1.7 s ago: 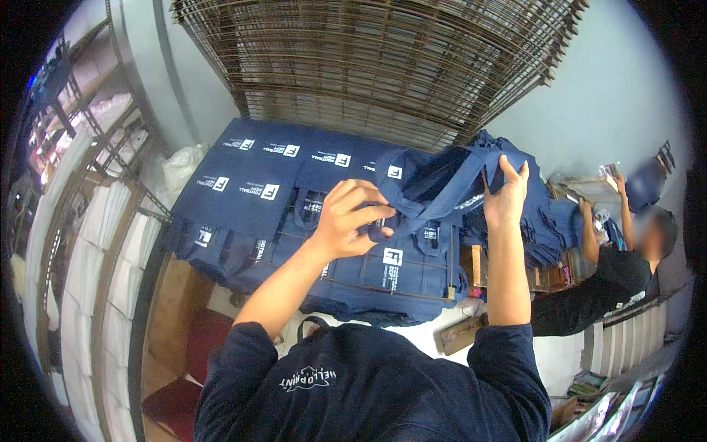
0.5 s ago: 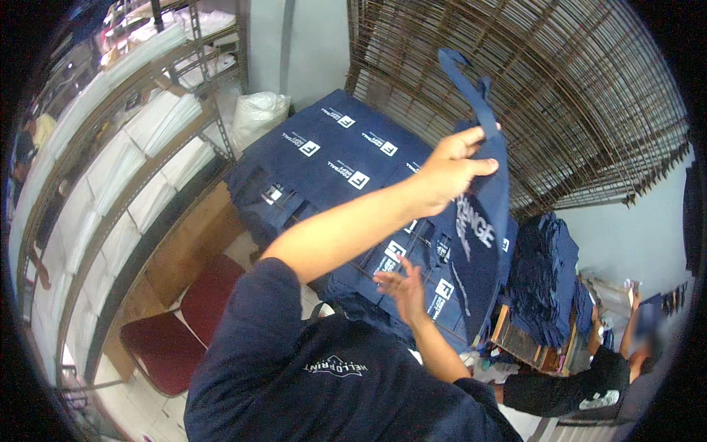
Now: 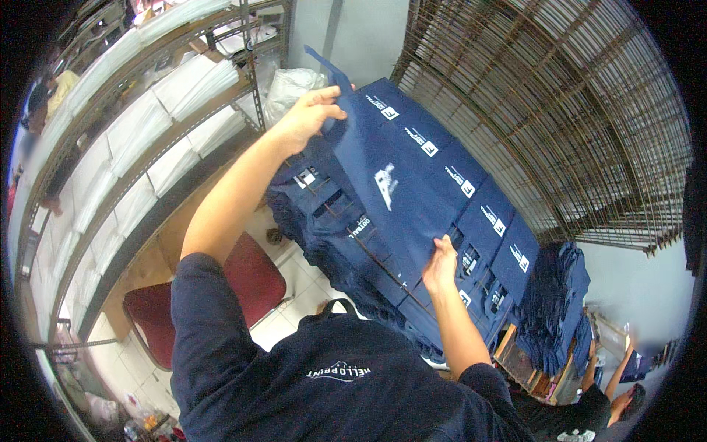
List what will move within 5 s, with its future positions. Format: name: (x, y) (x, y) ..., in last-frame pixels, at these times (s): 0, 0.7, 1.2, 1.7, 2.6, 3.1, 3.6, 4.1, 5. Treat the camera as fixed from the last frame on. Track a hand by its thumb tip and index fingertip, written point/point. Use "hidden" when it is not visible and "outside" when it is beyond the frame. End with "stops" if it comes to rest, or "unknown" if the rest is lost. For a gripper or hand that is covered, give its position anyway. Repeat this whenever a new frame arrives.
navy tote bag with white logo: (389, 193) (305, 171) (310, 167) (307, 170) (311, 164) stops
navy tote bag with white logo: hidden hidden hidden hidden hidden hidden (596, 363) (586, 324) (592, 321)
left hand: (343, 115)/(357, 94) (254, 164)/(243, 162) (264, 172)/(249, 160) (262, 173)/(255, 167) (302, 281)/(299, 281) (318, 304)/(313, 299) (323, 313)/(317, 307) (312, 315)/(305, 307) (503, 356)/(497, 370)
right hand: (436, 240)/(437, 233) (340, 195)/(349, 190) (348, 196)/(357, 193) (389, 208)/(397, 203) (475, 373)/(486, 375) (468, 373)/(484, 375) (528, 359)/(528, 360) (578, 351)/(573, 336) (593, 327)/(597, 300)

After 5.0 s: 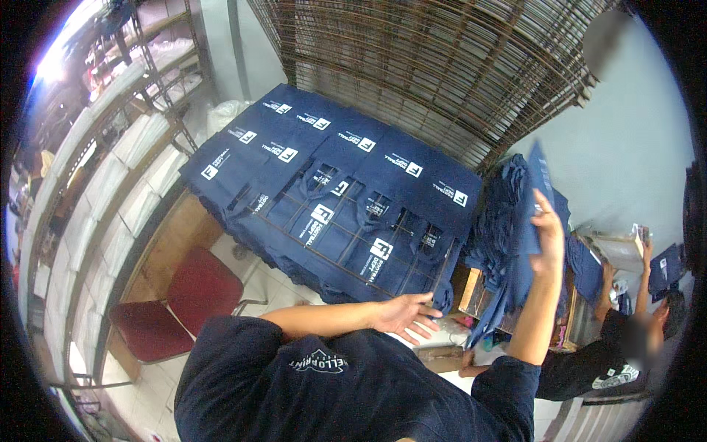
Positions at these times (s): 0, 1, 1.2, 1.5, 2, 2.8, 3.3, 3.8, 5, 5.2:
navy tote bag with white logo: (536, 215) (323, 172) (322, 179) stops
navy tote bag with white logo: hidden hidden hidden hidden hidden hidden hidden (600, 281) (560, 239) (524, 213)
left hand: (431, 295)/(440, 317) (285, 194)/(283, 182) (280, 198)/(279, 186) (278, 198)/(279, 186) (277, 197)/(278, 186) (272, 223)/(272, 210) (325, 266)/(332, 253) (363, 297)/(367, 284) (378, 300)/(380, 285) (364, 294)/(367, 281)
right hand: (538, 221)/(534, 189) (353, 219)/(366, 206) (349, 226)/(361, 214) (347, 223)/(361, 214) (344, 223)/(358, 215) (362, 247)/(372, 240) (426, 283)/(431, 280) (495, 303)/(498, 301) (577, 229)/(592, 212) (512, 211)/(523, 178)

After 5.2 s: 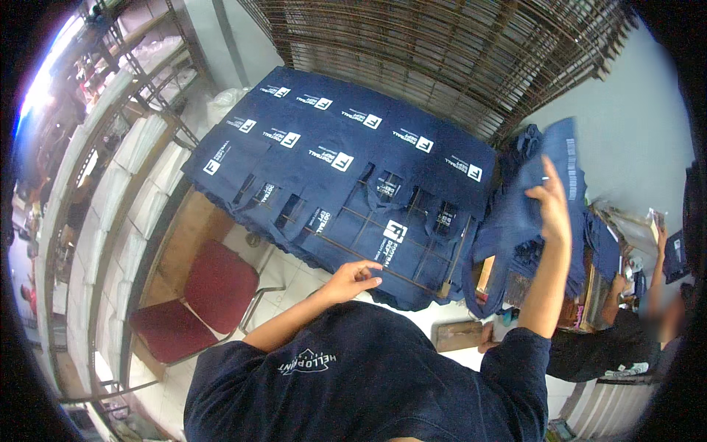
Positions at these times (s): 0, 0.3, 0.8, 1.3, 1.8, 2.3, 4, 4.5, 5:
navy tote bag with white logo: (544, 193) (423, 169) (390, 180) (388, 189) (385, 188) stops
navy tote bag with white logo: hidden hidden hidden hidden hidden hidden (607, 248) (566, 214) (562, 201)
left hand: (379, 282)/(382, 268) (368, 248)/(381, 256) (349, 207)/(346, 192) (343, 212)/(343, 196) (340, 211)/(340, 196) (336, 211)/(338, 196) (259, 315)/(257, 319) (285, 302)/(282, 302) (337, 270)/(334, 262)
right hand: (531, 192)/(541, 155) (434, 170)/(428, 128) (419, 226)/(438, 206) (415, 230)/(430, 220) (411, 230)/(429, 221) (411, 230)/(426, 221) (497, 341)/(496, 341) (580, 245)/(570, 238) (595, 206)/(601, 206)

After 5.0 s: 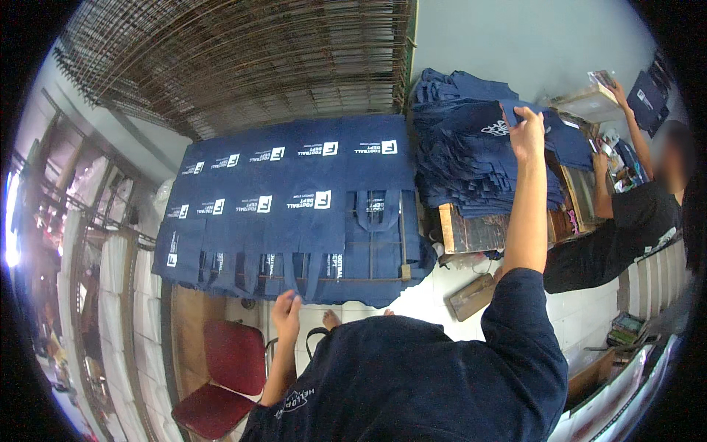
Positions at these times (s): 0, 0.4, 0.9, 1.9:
navy tote bag with white logo: (495, 124) (427, 156) (386, 167) (384, 206)
left hand: (299, 299)/(295, 293) (367, 255)/(394, 263) (348, 236)/(350, 235) (342, 248)/(336, 233)
right hand: (517, 109)/(528, 106) (406, 136)/(395, 104) (429, 208)/(431, 177) (417, 235)/(426, 219)

